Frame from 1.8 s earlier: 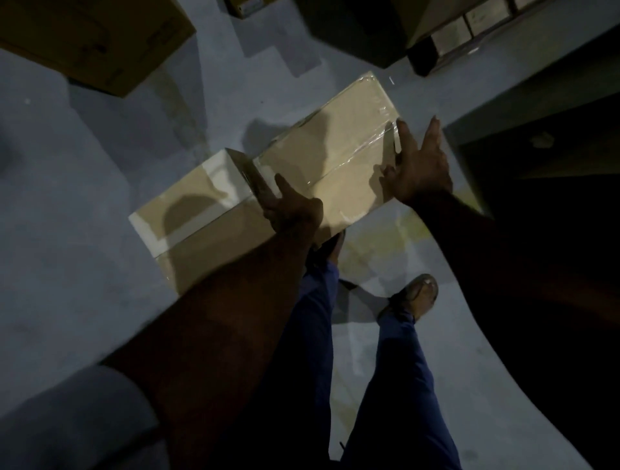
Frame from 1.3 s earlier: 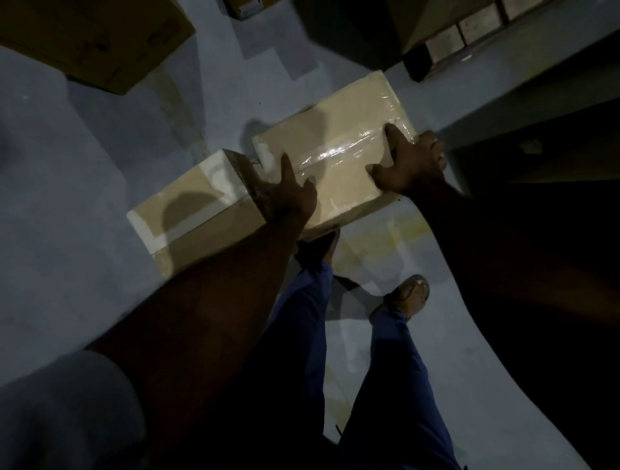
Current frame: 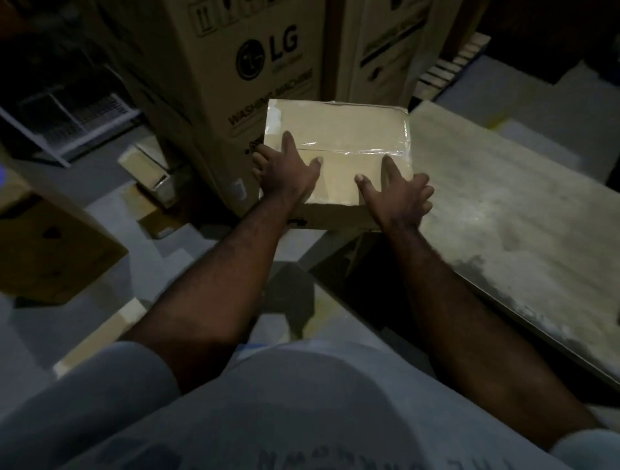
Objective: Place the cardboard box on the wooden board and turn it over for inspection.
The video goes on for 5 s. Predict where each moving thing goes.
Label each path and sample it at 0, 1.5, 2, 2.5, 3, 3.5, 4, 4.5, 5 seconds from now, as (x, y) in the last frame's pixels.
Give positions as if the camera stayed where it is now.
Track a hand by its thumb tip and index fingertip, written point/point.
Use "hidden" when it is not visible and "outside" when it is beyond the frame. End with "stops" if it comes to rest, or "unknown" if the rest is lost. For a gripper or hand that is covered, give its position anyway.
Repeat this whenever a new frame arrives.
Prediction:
taped brown PICO cardboard box: (337, 160) (530, 202) (533, 202) (531, 198) (539, 189) (536, 187) stops
left hand: (320, 159)/(285, 136) (496, 196)/(490, 174) (487, 211)/(467, 184) (470, 202)/(476, 178) (517, 133)/(507, 114) (508, 141)/(506, 131) (511, 138)/(501, 128) (484, 180)/(458, 156) (487, 175)/(474, 173)
right hand: (361, 175)/(388, 160) (556, 222)/(586, 225) (559, 239)/(592, 236) (550, 240)/(587, 234) outside outside outside (619, 229)/outside (586, 231)/(586, 233)

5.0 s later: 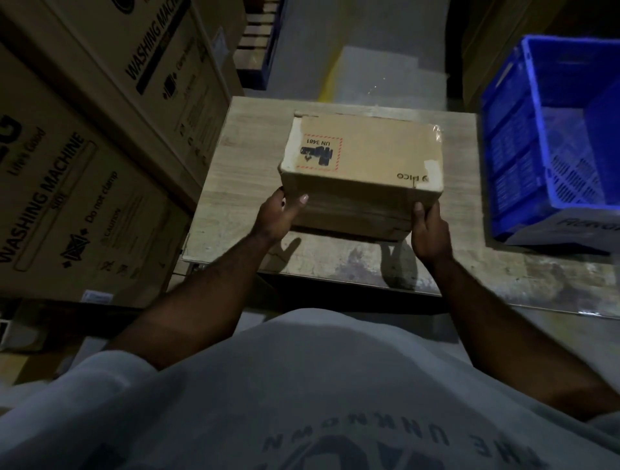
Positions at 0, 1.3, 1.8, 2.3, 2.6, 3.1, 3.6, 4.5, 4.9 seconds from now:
taped brown PICO cardboard box: (360, 171) (344, 190) (346, 191) (373, 178) (386, 162) (381, 155) (388, 160) (393, 168) (384, 172)
left hand: (306, 194)/(299, 190) (301, 190)/(293, 198) (283, 204)/(297, 224) (315, 186)/(323, 196) (339, 164)/(339, 174) (345, 146)/(338, 139) (342, 154)/(347, 155) (337, 174)/(341, 184) (329, 143)/(310, 154)
right hand: (418, 204)/(422, 199) (398, 194)/(397, 176) (354, 194)/(381, 170) (387, 180)/(405, 167) (362, 133)/(391, 129) (417, 154)/(409, 136) (381, 131)/(424, 98) (360, 172)/(399, 123) (352, 167)/(386, 134)

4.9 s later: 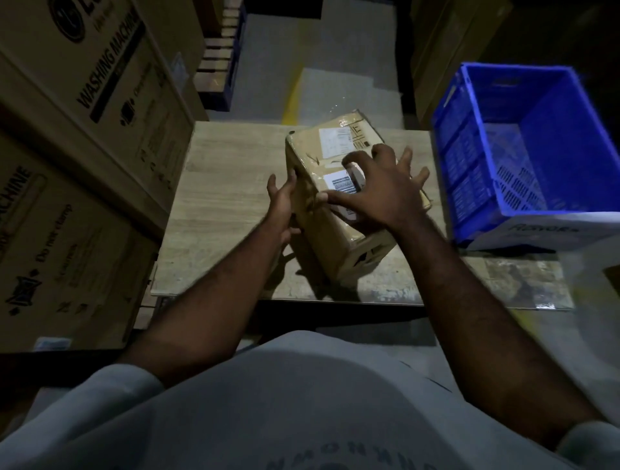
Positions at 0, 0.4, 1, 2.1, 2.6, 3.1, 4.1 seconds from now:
taped brown PICO cardboard box: (352, 194) (353, 192) (355, 183) (337, 179) (336, 179) (346, 157) (366, 185)
left hand: (296, 169)/(279, 179) (295, 171)/(296, 174) (271, 165)/(269, 184) (285, 176)/(264, 181) (298, 180)/(273, 179) (337, 178)/(295, 124) (338, 144)/(315, 153)
right hand: (321, 194)/(350, 159) (292, 162)/(327, 118) (314, 160)/(348, 95) (377, 191)/(393, 166) (365, 177)/(391, 158) (390, 171)/(410, 159) (446, 158)/(415, 167)

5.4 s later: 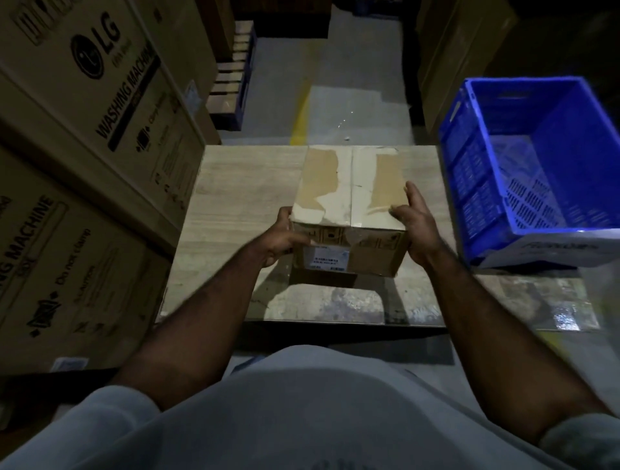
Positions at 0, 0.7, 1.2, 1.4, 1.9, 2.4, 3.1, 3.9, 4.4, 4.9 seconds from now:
taped brown PICO cardboard box: (350, 205) (342, 223) (341, 217) (339, 217) (340, 224) (340, 231) stops
left hand: (314, 244)/(301, 214) (301, 238)/(289, 219) (325, 250)/(270, 217) (325, 252)/(275, 221) (315, 256)/(302, 222) (306, 278)/(291, 253) (315, 294)/(295, 229) (326, 234)/(298, 200) (327, 227)/(297, 190) (325, 231)/(297, 191)
right hand: (393, 210)/(399, 186) (369, 253)/(402, 220) (359, 245)/(365, 223) (378, 230)/(392, 213) (386, 248)/(411, 246) (386, 261)/(407, 260) (364, 285)/(384, 233) (363, 233)/(385, 204) (359, 219)/(384, 189) (359, 220)/(383, 189)

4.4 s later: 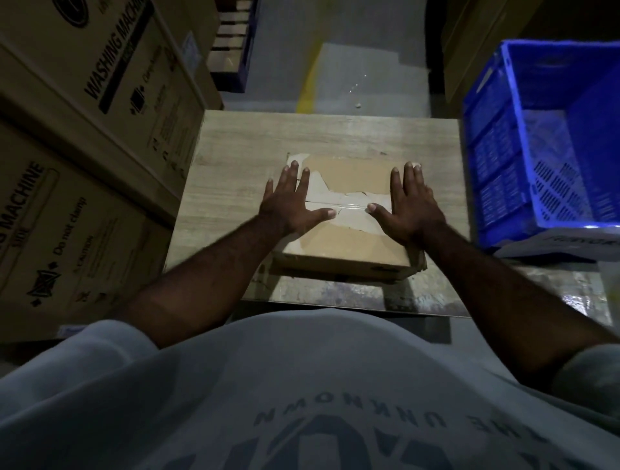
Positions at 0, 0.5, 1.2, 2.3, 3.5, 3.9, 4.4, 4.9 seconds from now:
left hand: (335, 211)/(303, 168) (332, 215)/(303, 169) (305, 262)/(285, 219) (277, 181)/(261, 171) (336, 269)/(296, 205) (339, 275)/(298, 206) (327, 215)/(296, 188) (333, 214)/(296, 168)
right hand: (370, 204)/(399, 170) (369, 204)/(398, 170) (394, 263)/(417, 232) (419, 198)/(434, 178) (367, 275)/(403, 232) (365, 277)/(404, 231) (369, 216)/(399, 191) (368, 210)/(406, 173)

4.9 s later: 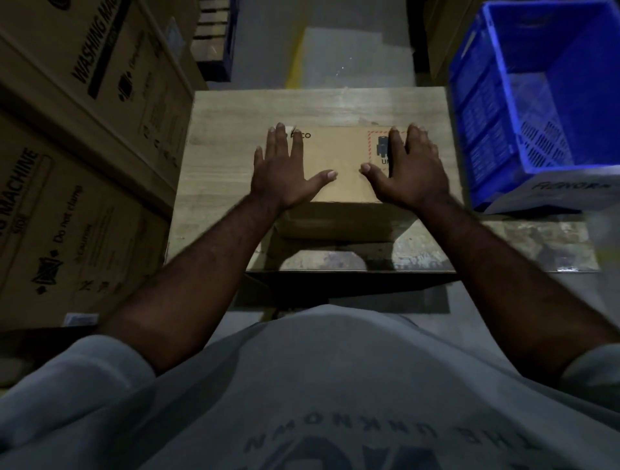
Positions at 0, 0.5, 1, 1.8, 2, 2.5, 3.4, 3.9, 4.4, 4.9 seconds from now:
taped brown PICO cardboard box: (345, 178) (345, 178) (346, 180) (346, 194) (338, 203) stops
left hand: (332, 170)/(293, 130) (326, 169)/(293, 136) (305, 218)/(253, 181) (317, 207)/(255, 173) (314, 216)/(261, 181) (318, 218)/(285, 187) (329, 251)/(290, 202) (324, 217)/(289, 180) (323, 209)/(290, 175) (318, 184)/(292, 152)
right hand: (365, 163)/(399, 126) (381, 159)/(398, 134) (411, 204)/(429, 178) (413, 176)/(429, 152) (400, 187)/(410, 164) (384, 201)/(392, 179) (361, 239)/(380, 211) (367, 209)/(386, 186) (360, 209)/(386, 183) (363, 178)/(388, 151)

